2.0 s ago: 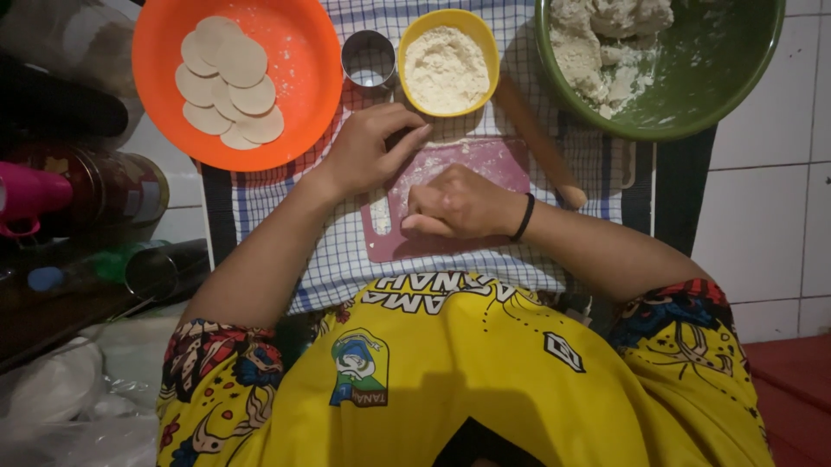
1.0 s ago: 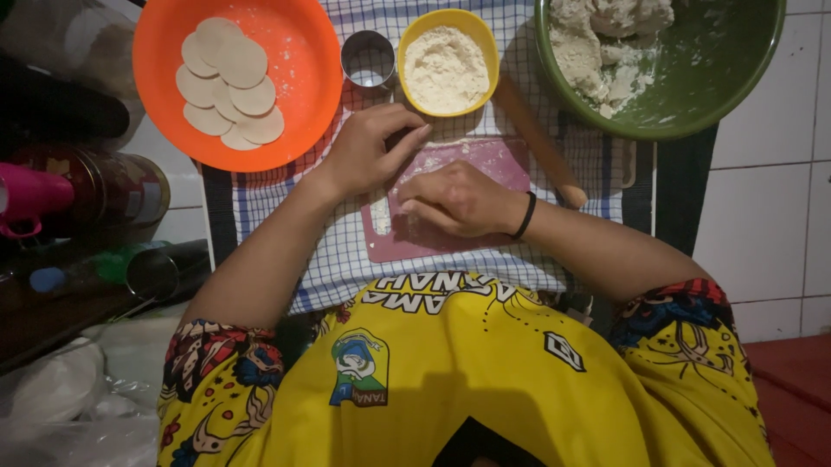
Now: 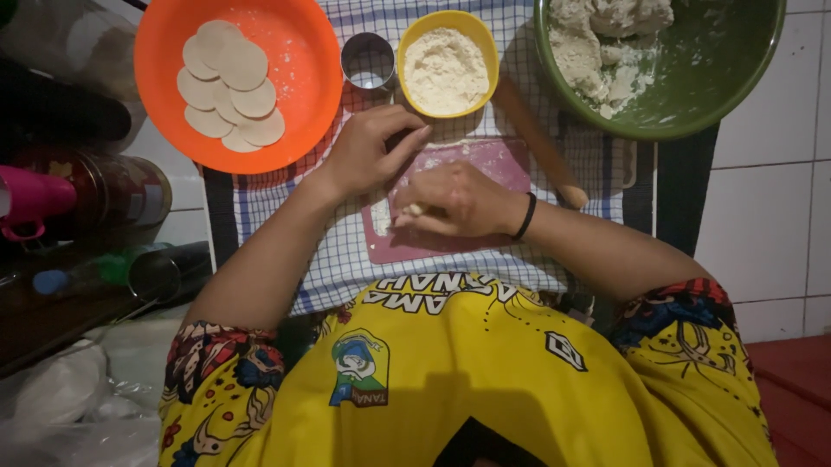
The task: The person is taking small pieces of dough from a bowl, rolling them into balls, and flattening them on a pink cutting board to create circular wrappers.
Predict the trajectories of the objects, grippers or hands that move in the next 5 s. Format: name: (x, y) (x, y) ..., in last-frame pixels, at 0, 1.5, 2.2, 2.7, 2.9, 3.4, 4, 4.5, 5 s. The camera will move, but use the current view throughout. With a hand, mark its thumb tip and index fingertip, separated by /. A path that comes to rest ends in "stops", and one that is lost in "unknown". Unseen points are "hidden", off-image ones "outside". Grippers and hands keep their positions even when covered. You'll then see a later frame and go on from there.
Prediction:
right hand: (406, 215)/(401, 207) (407, 219)/(406, 208) (408, 226)/(424, 221) (415, 211)/(415, 218) (406, 226)/(412, 218) (405, 224)/(413, 219) (412, 227)/(436, 221) (404, 221)/(406, 210) (407, 225)/(409, 214)

